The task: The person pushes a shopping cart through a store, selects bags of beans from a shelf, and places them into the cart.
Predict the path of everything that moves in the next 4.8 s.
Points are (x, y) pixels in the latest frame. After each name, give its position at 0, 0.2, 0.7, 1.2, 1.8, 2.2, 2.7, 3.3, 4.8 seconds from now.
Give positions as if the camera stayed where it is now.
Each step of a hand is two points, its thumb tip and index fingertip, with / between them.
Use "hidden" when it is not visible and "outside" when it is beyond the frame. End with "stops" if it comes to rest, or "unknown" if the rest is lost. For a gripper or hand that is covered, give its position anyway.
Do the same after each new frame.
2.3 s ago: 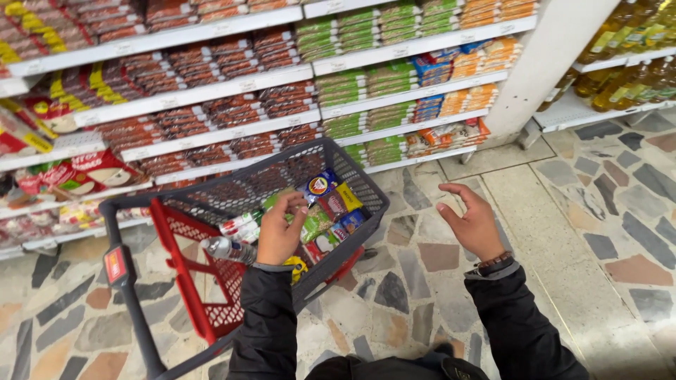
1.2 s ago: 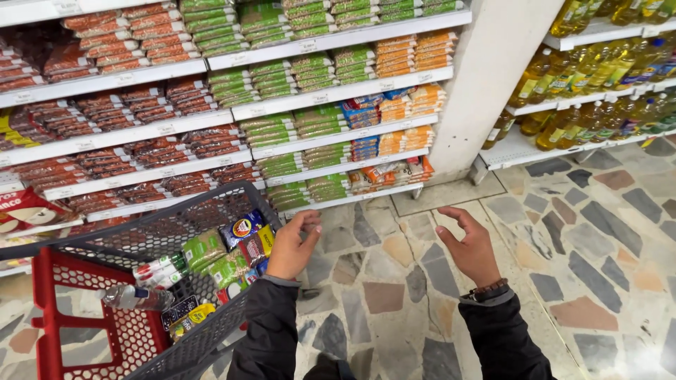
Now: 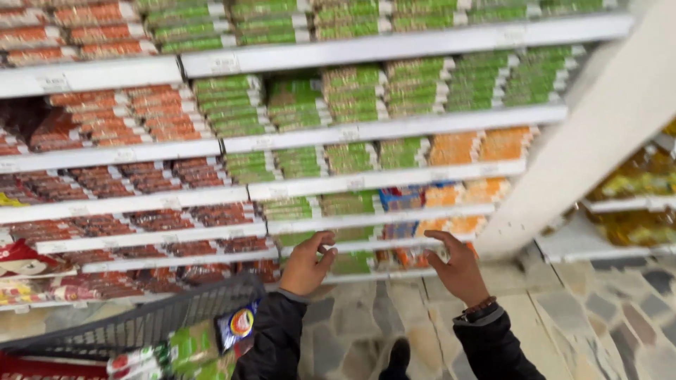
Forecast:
left hand: (334, 253)/(334, 238) (345, 192)/(344, 180) (376, 51)/(376, 37) outside outside outside outside outside outside
right hand: (424, 255)/(423, 234) (426, 188)/(424, 173) (451, 59)/(445, 38) outside outside outside outside outside outside

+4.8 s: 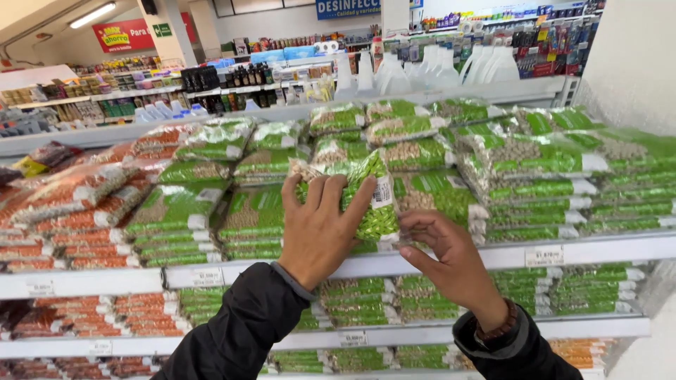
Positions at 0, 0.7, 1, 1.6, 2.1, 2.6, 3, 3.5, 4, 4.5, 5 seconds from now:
green bag of chickpeas: (349, 201) (437, 312) outside outside outside hidden hidden hidden hidden hidden hidden
left hand: (348, 202)/(370, 180) (446, 327)/(467, 317) outside outside unknown
right hand: (403, 251)/(398, 224) outside/(495, 315) outside outside unknown

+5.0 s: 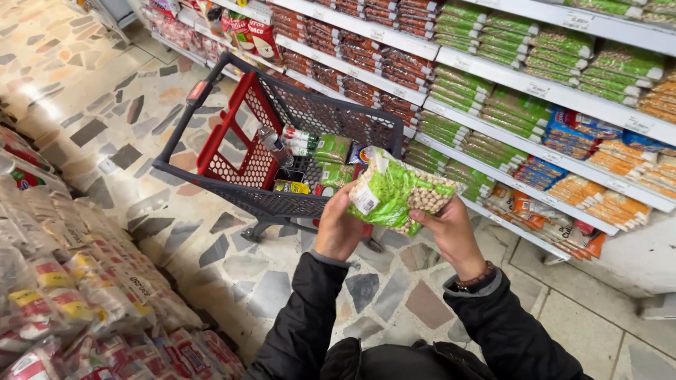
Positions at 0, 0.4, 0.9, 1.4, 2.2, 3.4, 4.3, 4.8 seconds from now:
green bag of chickpeas: (401, 194) (410, 217) (398, 216) (393, 196) (403, 218) (344, 223) (337, 137) (330, 133)
left hand: (346, 195)/(362, 179) (383, 223)/(387, 197) (378, 207)/(377, 199) (374, 209)/(369, 190) (364, 227)/(373, 205) (319, 230)/(324, 209) (319, 134)/(323, 141) (310, 134)/(318, 144)
right hand: (411, 212)/(420, 187) (428, 212)/(434, 189) (443, 206)/(428, 186) (397, 222)/(414, 183) (410, 223)/(415, 193) (349, 229)/(359, 201) (339, 128)/(348, 127) (330, 119)/(338, 133)

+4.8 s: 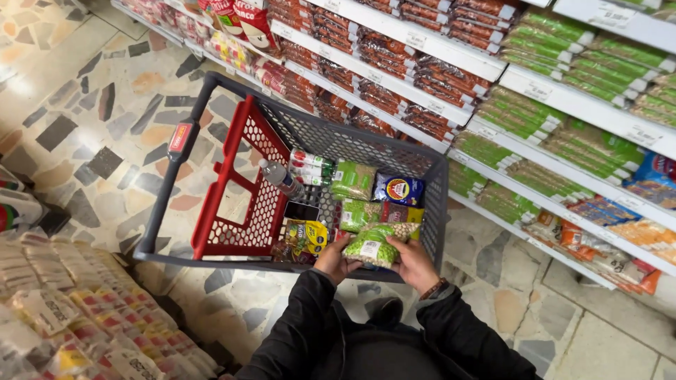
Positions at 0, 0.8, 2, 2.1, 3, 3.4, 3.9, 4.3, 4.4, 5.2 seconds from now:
green bag of chickpeas: (380, 244) (341, 192) (360, 243) (358, 241) (364, 213) stops
left hand: (349, 235)/(358, 242) (309, 169)/(315, 175) (352, 219)/(344, 226) (351, 215)/(344, 219) (357, 198)/(346, 186) (352, 204)/(345, 192) (377, 203)/(377, 189) (380, 204)/(377, 189) (380, 205)/(378, 189) (372, 208)/(371, 191)
right hand: (382, 231)/(390, 238) (314, 177)/(359, 183) (361, 226)/(377, 227) (365, 223)/(382, 224) (376, 219)/(379, 208) (375, 219)/(379, 208) (391, 222)/(395, 203) stops

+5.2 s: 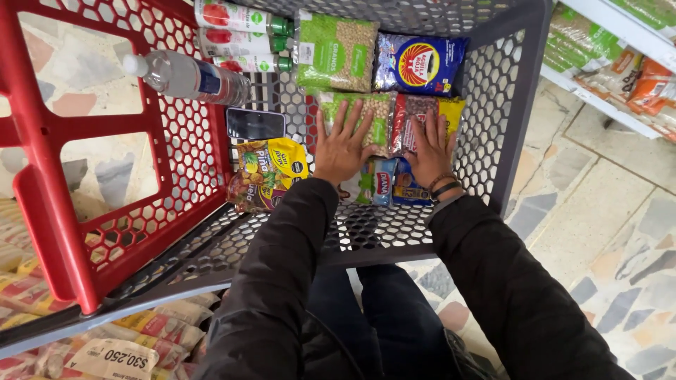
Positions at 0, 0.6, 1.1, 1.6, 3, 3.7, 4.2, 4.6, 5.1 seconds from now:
left hand: (381, 146)/(375, 110) (276, 134)/(261, 122) (256, 148)/(245, 135) (260, 178)/(260, 169) outside unknown
right hand: (403, 151)/(414, 117) (364, 146)/(362, 120) (317, 153)/(311, 138) (318, 180)/(313, 163) outside unknown

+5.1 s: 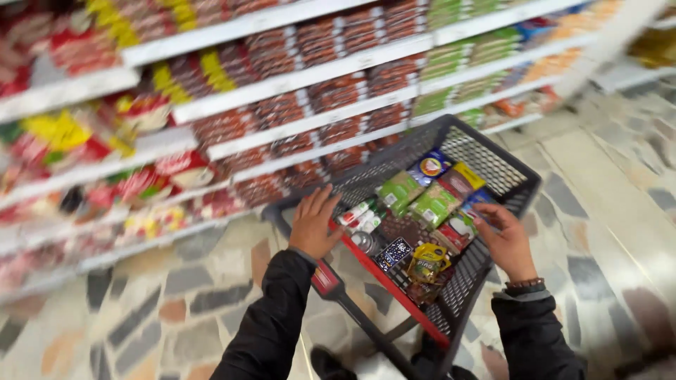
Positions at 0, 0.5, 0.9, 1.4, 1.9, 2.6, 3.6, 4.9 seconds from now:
gray and red shopping cart: (407, 230) (407, 230) (407, 230) (407, 230) (416, 218) (428, 230) (434, 221) (387, 253)
left hand: (344, 230)/(340, 199) (339, 214)/(347, 179) (361, 263)/(375, 226) (328, 303)/(340, 267) (266, 264)/(277, 232) (279, 243)/(293, 224) (292, 233)/(287, 215) (197, 328)/(202, 297)
right hand: (475, 220)/(476, 205) (494, 294)/(500, 280) outside/(542, 363) outside (378, 373)/(387, 358) (349, 318)/(375, 309) (350, 298)/(369, 322) outside

